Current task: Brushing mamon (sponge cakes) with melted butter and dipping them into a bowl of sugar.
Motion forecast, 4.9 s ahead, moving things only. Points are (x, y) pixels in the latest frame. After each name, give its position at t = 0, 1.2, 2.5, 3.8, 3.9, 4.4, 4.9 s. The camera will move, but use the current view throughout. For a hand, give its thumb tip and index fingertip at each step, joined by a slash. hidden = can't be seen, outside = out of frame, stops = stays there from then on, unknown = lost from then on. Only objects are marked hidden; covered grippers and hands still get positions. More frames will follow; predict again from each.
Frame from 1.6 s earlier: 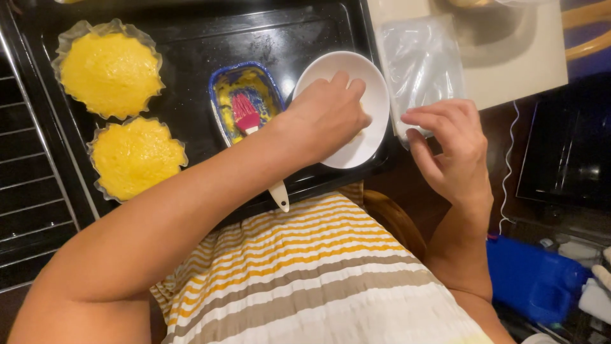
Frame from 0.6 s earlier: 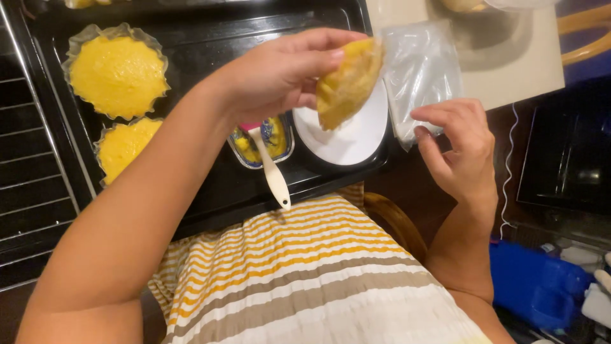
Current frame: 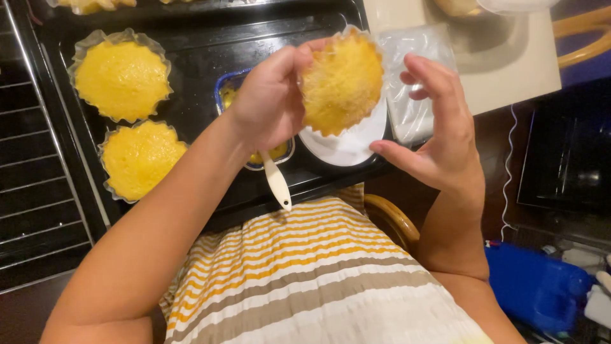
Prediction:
small yellow sponge cake in paper liner: (342, 83) (336, 83) (344, 107) (347, 127) (343, 125) (326, 131) (314, 114)
left hand: (311, 58)/(349, 44) (321, 68)/(340, 47) (353, 103)/(355, 87) (331, 103)/(349, 113) (323, 103)/(344, 109) (303, 103)/(329, 111) (268, 108)/(299, 96)
right hand: (373, 142)/(414, 65) (408, 127)/(437, 86) (427, 132)/(450, 98) (355, 180)/(362, 63) (361, 184)/(362, 64) (360, 133)/(357, 68) (325, 156)/(316, 30)

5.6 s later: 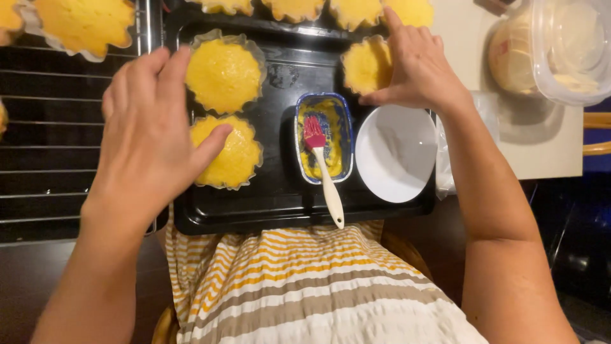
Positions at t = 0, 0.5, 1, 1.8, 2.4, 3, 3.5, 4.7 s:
small yellow sponge cake in paper liner: (369, 67) (382, 70) stops
yellow sponge cake in paper liner: (224, 74) (236, 71) (400, 120) (405, 150) (404, 145) (399, 149) (446, 136) (446, 139)
left hand: (223, 124)/(183, 50) (252, 108)/outside (382, 165)/(409, 23) (356, 233)/(338, 89) (340, 225)/(339, 119) (340, 218)/(339, 121) (371, 200)/(387, 114) (410, 193)/(438, 94)
right hand: (369, 106)/(390, 7) (417, 86)/(454, 12) (417, 133)/(382, 99) (401, 174)/(403, 135) (399, 166)/(400, 132) (395, 164)/(397, 131) (485, 125)/(445, 107) (479, 129)/(443, 112)

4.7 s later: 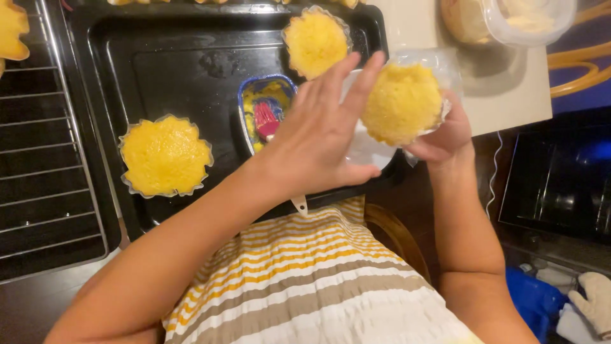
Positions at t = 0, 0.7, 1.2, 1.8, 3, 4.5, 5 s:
yellow sponge cake in paper liner: (402, 103) (359, 94) (203, 60) (168, 54) (142, 55) stops
yellow sponge cake in paper liner: (166, 156) (166, 156) (166, 156) (166, 156) (340, 161) (397, 109) (407, 113)
left hand: (369, 168)/(373, 57) (341, 141)/(355, 6) (211, 101)/outside (176, 96)/(133, 6) (334, 207)/(347, 67) (260, 204)/(205, 97) (259, 203)/(214, 102)
right hand: (435, 87)/(397, 75) (378, 119)/(380, 98) (362, 117)/(362, 104) (363, 123)/(359, 93) (358, 155)/(330, 115) (418, 116)/(397, 76) (441, 115)/(401, 80)

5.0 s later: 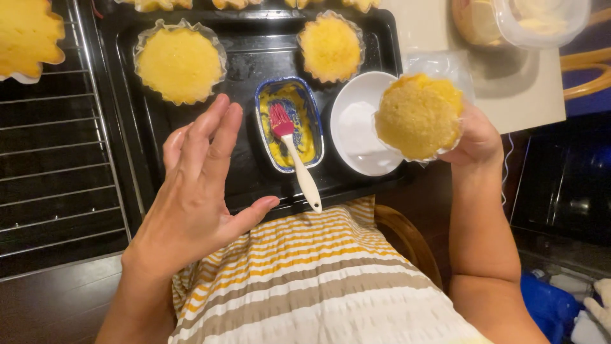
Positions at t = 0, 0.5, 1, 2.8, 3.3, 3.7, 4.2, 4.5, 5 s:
small yellow sponge cake in paper liner: (330, 48) (330, 48) (330, 48) (330, 44) (332, 48) (344, 54) stops
yellow sponge cake in paper liner: (180, 63) (180, 63) (180, 63) (180, 63) (180, 63) (180, 63) (179, 63) (206, 62) (164, 135)
yellow sponge cake in paper liner: (419, 117) (408, 111) (351, 139) hidden (261, 50) (281, 50) (226, 131) stops
left hand: (273, 203)/(233, 106) (326, 199)/(303, 83) (342, 192)/(341, 58) unknown
right hand: (454, 118)/(414, 83) (450, 97)/(400, 77) (385, 112)/(338, 98) (360, 37)/(340, 29) (323, 48)/(305, 56) (368, 7)/outside (404, 88)/(399, 50) (407, 96)/(412, 53) (386, 106)/(395, 110)

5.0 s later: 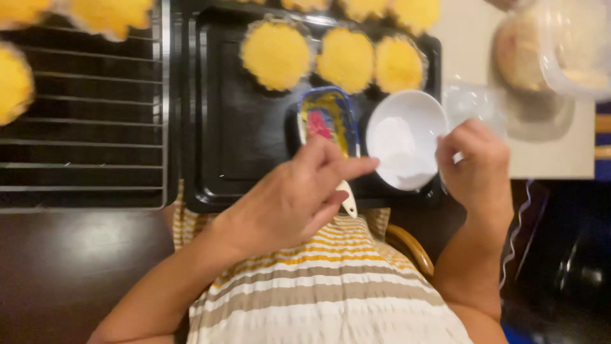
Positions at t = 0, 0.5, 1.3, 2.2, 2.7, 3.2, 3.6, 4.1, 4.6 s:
golden sponge cake with cracked top: (10, 83) (10, 83) outside (167, 173) (140, 144) stops
orange-brown sponge cake in paper liner: hidden outside outside outside outside (55, 172) (65, 171) stops
pale yellow sponge cake in paper liner: hidden outside outside outside outside outside outside outside (174, 174)
left hand: (342, 199)/(369, 159) (221, 202)/(207, 162) (58, 161)/outside (218, 211)/(66, 161) outside (111, 183)/outside outside outside (213, 216)/(92, 133)
right hand: (445, 141)/(454, 146) (423, 162)/(436, 125) (420, 143)/(419, 134) (420, 143)/(418, 132) (417, 146)/(415, 133) (409, 146)/(411, 135) (407, 148)/(408, 136) (408, 146)/(410, 136) (386, 162)/(385, 155)

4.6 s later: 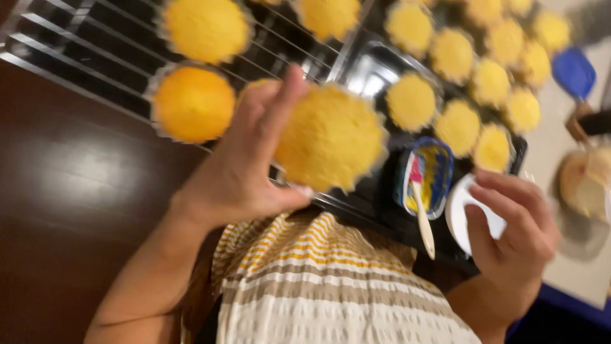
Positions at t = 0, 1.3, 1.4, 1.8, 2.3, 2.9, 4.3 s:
pale yellow sponge cake in paper liner: (329, 137) (368, 117) (346, 84) (379, 116) (402, 140) (420, 156) (419, 151)
pink pastry brush with cream handle: (421, 207) (464, 187) (458, 190) (450, 186) (449, 194) (502, 208) (482, 231)
left hand: (307, 189)/(289, 76) (328, 99)/(364, 94) (307, 55)/(348, 59) (344, 89)/(387, 78) (371, 116)/(403, 108) (395, 127)/(422, 129) (393, 133)/(422, 116)
right hand: (474, 197)/(482, 190) (484, 188)/(480, 189) (479, 192)/(477, 192) (471, 186)/(470, 185) (471, 187)/(467, 188) (579, 222)/(556, 219) (516, 242)/(517, 235)

